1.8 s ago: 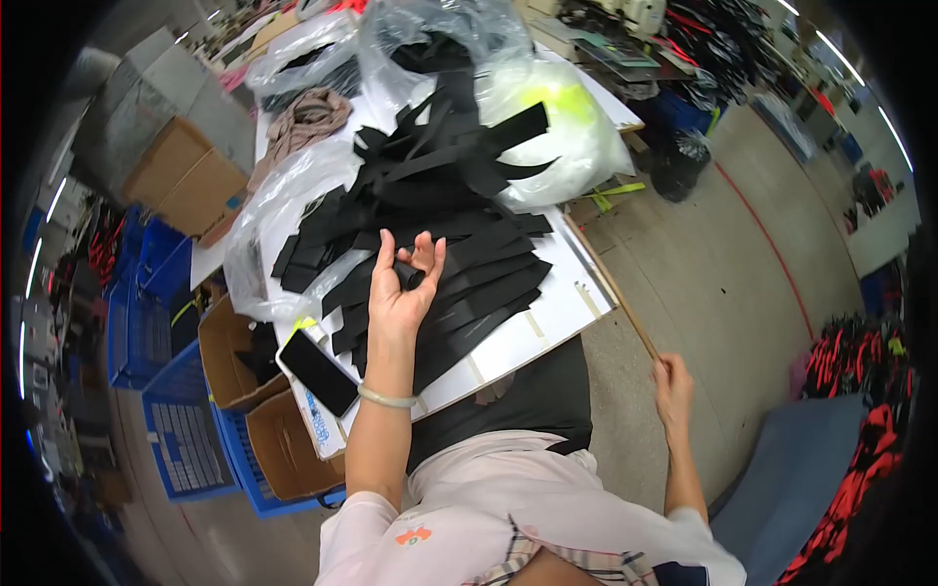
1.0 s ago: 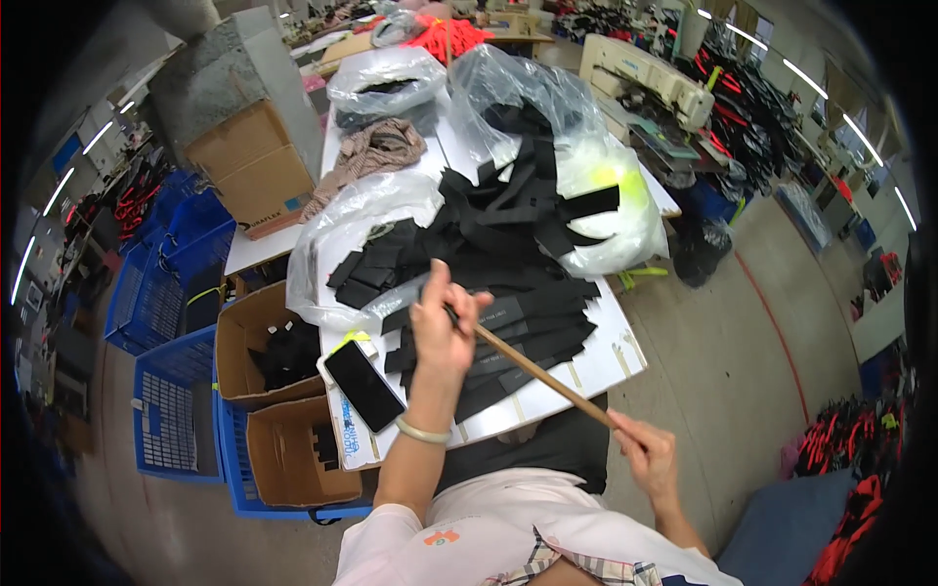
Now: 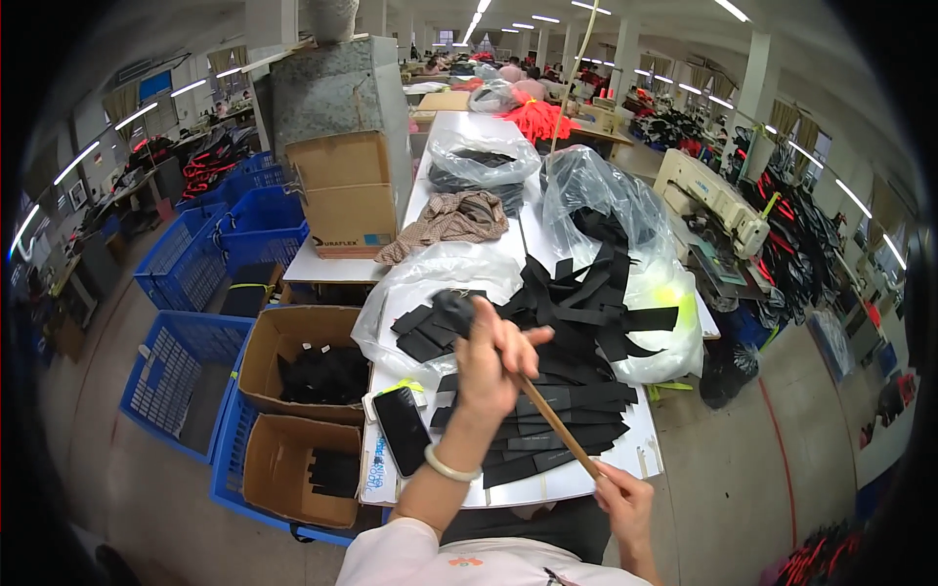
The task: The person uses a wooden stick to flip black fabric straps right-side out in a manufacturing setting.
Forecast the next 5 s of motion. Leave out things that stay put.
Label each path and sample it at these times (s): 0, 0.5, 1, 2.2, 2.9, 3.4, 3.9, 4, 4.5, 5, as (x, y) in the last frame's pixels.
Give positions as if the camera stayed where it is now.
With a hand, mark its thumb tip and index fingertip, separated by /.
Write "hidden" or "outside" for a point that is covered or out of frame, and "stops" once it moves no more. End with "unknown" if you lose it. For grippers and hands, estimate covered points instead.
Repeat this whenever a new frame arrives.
wooden stick: (533, 396) (521, 405) (539, 402) (643, 436) stops
short black fabric sleeve: (460, 315) (485, 336) (533, 366) (589, 439) (490, 365) (557, 418) (567, 444) (566, 446) (519, 388) (529, 389)
long black strap: hidden hidden hidden hidden (530, 278) (599, 430) (588, 485) (594, 483) (616, 489) (613, 458)
left hand: (476, 303)/(496, 349) (451, 323)/(515, 351) (529, 352)/(543, 362) (572, 418)/(603, 456) (510, 373)/(526, 373) (577, 430)/(588, 428) (579, 467)/(586, 467) (579, 468)/(587, 467) (540, 389)/(556, 399) (527, 366)/(546, 387)
right hand: (597, 477)/(594, 457) (580, 487)/(567, 474) (565, 473)/(545, 483) (604, 411)/(602, 415) (544, 288)/(550, 287) (612, 438)/(613, 433) (600, 482)/(595, 484) (601, 486)/(596, 486) (605, 458)/(611, 455) (590, 432)/(605, 435)

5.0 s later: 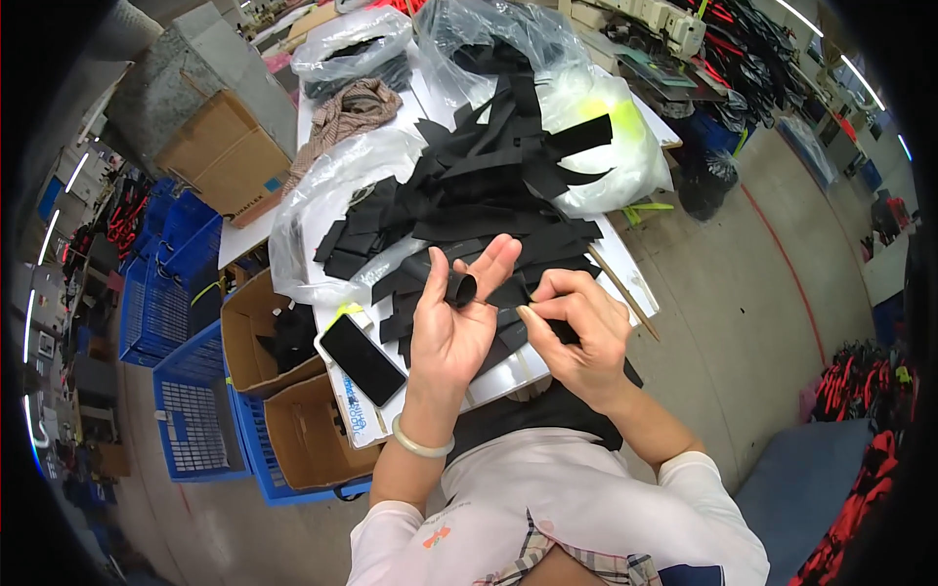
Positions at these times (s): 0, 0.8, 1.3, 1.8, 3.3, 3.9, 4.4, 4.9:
short black fabric sleeve: (441, 278) (428, 278) (449, 283) (452, 279) (514, 312) (517, 321) (518, 344) (527, 353)
long black strap: (572, 340) (520, 346) (544, 394) (509, 375) (523, 408) (520, 406) (547, 337) (560, 354)
left hand: (431, 251)/(460, 270) (449, 269)/(465, 268) (468, 266)/(485, 302) (465, 253)/(483, 278) (554, 338)/(543, 343) (541, 370)/(547, 353) (554, 334)/(519, 326) (544, 339)/(524, 333)
right hand: (533, 311)/(549, 313) (493, 368)/(489, 317) (512, 353)/(495, 324) (494, 334)/(497, 322) (526, 273)/(527, 282) (517, 277)/(516, 287) (534, 352)/(549, 327) (548, 363)/(549, 342)

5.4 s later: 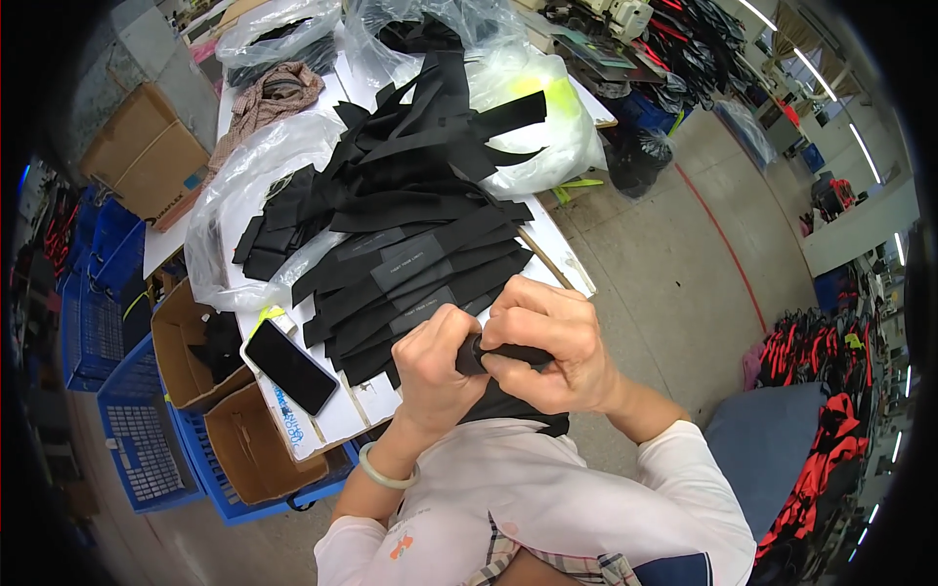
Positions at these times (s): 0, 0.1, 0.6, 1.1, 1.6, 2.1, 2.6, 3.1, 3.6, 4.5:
short black fabric sleeve: (467, 355) (464, 353) (454, 348) (456, 334) (476, 303) (476, 303) (465, 280) (467, 262) (459, 249) (453, 253)
long black strap: (506, 356) (502, 359) (476, 345) (453, 295) (479, 291) (478, 291) (467, 272) (468, 262) (458, 241) (453, 253)
left hand: (491, 344)/(471, 341) (486, 339)/(465, 339) (509, 352)/(484, 326) (498, 338)/(503, 330) (482, 313)/(499, 321) (486, 316)/(496, 309) (479, 288)/(484, 293) (483, 294)/(497, 295) (474, 285)/(486, 290) (464, 288)/(468, 295)
right hand: (497, 355)/(490, 335) (499, 358)/(491, 344) (484, 349)/(485, 318) (459, 304)/(463, 283) (449, 274)/(466, 262) (461, 238)/(473, 249) (459, 227)/(465, 236) (463, 170)/(470, 188) (453, 199)/(461, 206) (425, 187)/(429, 211)

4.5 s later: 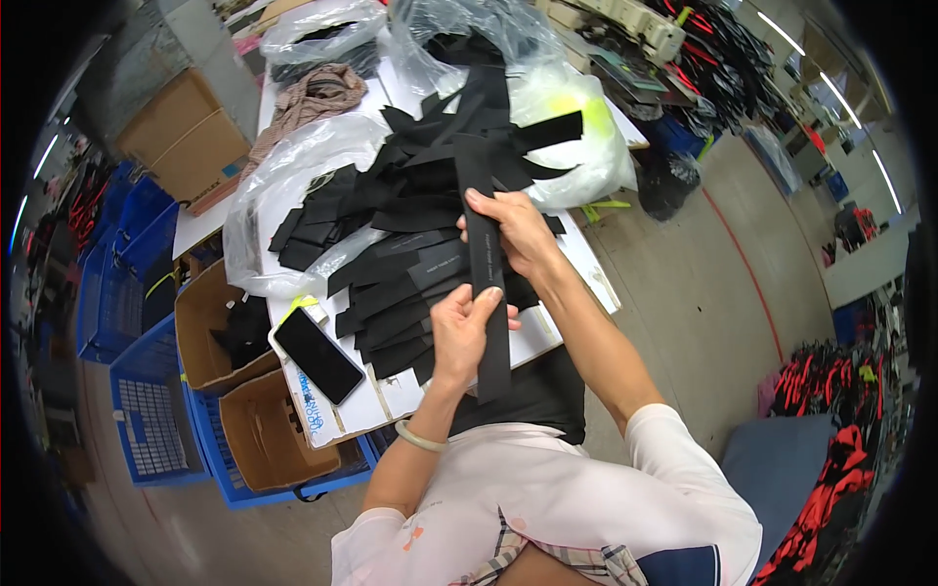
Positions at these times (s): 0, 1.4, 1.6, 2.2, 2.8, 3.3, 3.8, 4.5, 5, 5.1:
short black fabric sleeve: (487, 259) (439, 262) (444, 259) (433, 253) stops
long black strap: (487, 259) (434, 262) (442, 260) (441, 251) stops
short black fabric sleeve: hidden hidden hidden (349, 236) (455, 290) (464, 273) (470, 268) (493, 272) (503, 281) (493, 274)
left hand: (499, 291)/(502, 298) (422, 272)/(433, 281) (349, 262)/(355, 264) (339, 255)/(348, 268) (446, 298)/(441, 309) (473, 288)/(453, 292) (485, 284)/(467, 290) (519, 306)/(490, 250) (492, 279)/(493, 272) (483, 273)/(483, 268)
right hand: (470, 192)/(471, 214) (464, 259)/(490, 258) (462, 253)/(484, 240) (412, 289)/(414, 256) (495, 310)/(489, 313) (514, 292)/(506, 268) (518, 288)/(520, 258) (536, 279)/(527, 263) (511, 276)/(514, 266) (498, 275)/(498, 275)

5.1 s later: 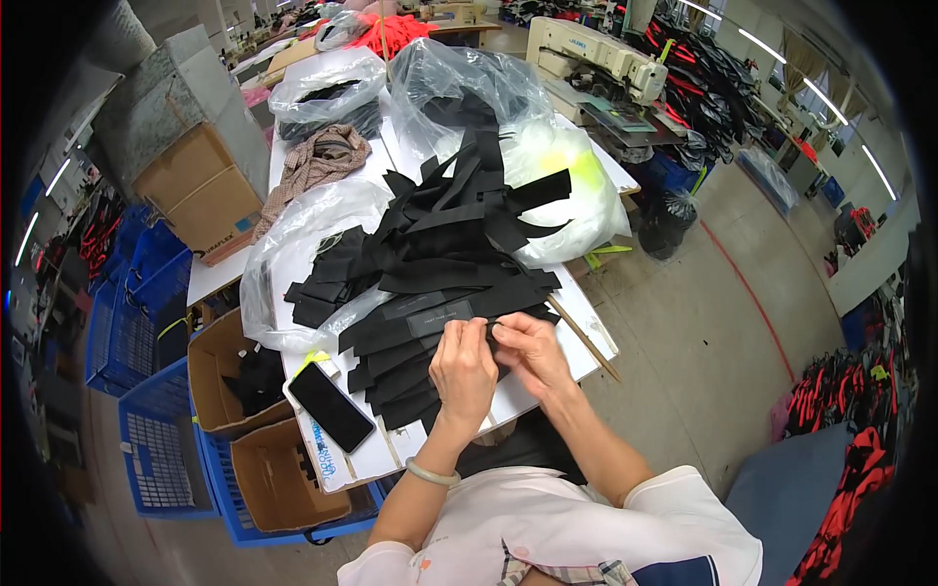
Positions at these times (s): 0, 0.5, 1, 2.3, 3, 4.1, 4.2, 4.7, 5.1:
short black fabric sleeve: (491, 334) (457, 302) (480, 283) (494, 319) (461, 362) (469, 370) (473, 350) (462, 362) (452, 341)
left hand: (482, 334)/(482, 329) (457, 328)/(461, 327) (461, 313)/(468, 305) (480, 309)/(478, 329) (445, 348)/(445, 355) (457, 350)/(453, 361) (458, 340)/(457, 356) (439, 341)/(446, 357) (443, 349)/(448, 335)
right hand: (496, 335)/(496, 335) (481, 335)/(482, 327) (488, 320)/(500, 308) (506, 328)/(502, 301) (480, 347)/(469, 347) (485, 368)/(475, 345) (492, 347)/(485, 329) (486, 353)/(468, 335) (471, 340)/(460, 322)

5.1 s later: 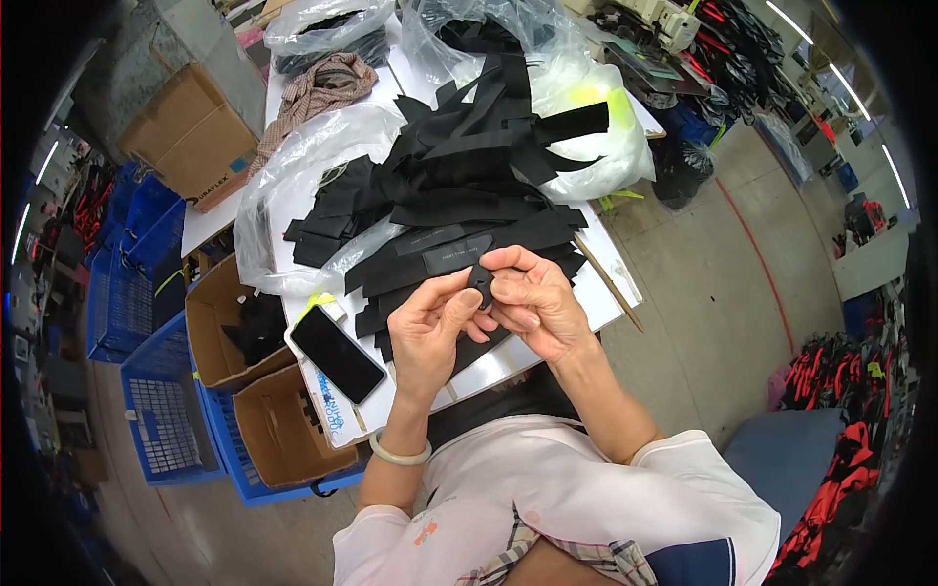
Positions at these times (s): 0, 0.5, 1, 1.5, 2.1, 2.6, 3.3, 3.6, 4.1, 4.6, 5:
short black fabric sleeve: (481, 284) (475, 285) (483, 266) (501, 255) (466, 248) (486, 233) (495, 250) (520, 245) (527, 286) (575, 337) (520, 303)
left hand: (471, 294)/(475, 277) (460, 282)/(460, 282) (462, 265)/(468, 262) (482, 262)/(480, 276) (449, 237)/(450, 227) (458, 250)/(465, 237) (464, 243)/(475, 229) (463, 225)/(504, 219) (520, 237)/(533, 230) (557, 291)/(569, 349) (481, 247)/(499, 289)
right hand: (503, 283)/(489, 261) (487, 286)/(489, 273) (486, 278)/(496, 257) (510, 248)/(511, 244) (481, 246)/(488, 248) (529, 229)/(530, 205) (530, 250)/(524, 273) (535, 263)/(514, 281) (527, 304)/(524, 344) (544, 324)/(536, 412) (526, 319)/(518, 344)

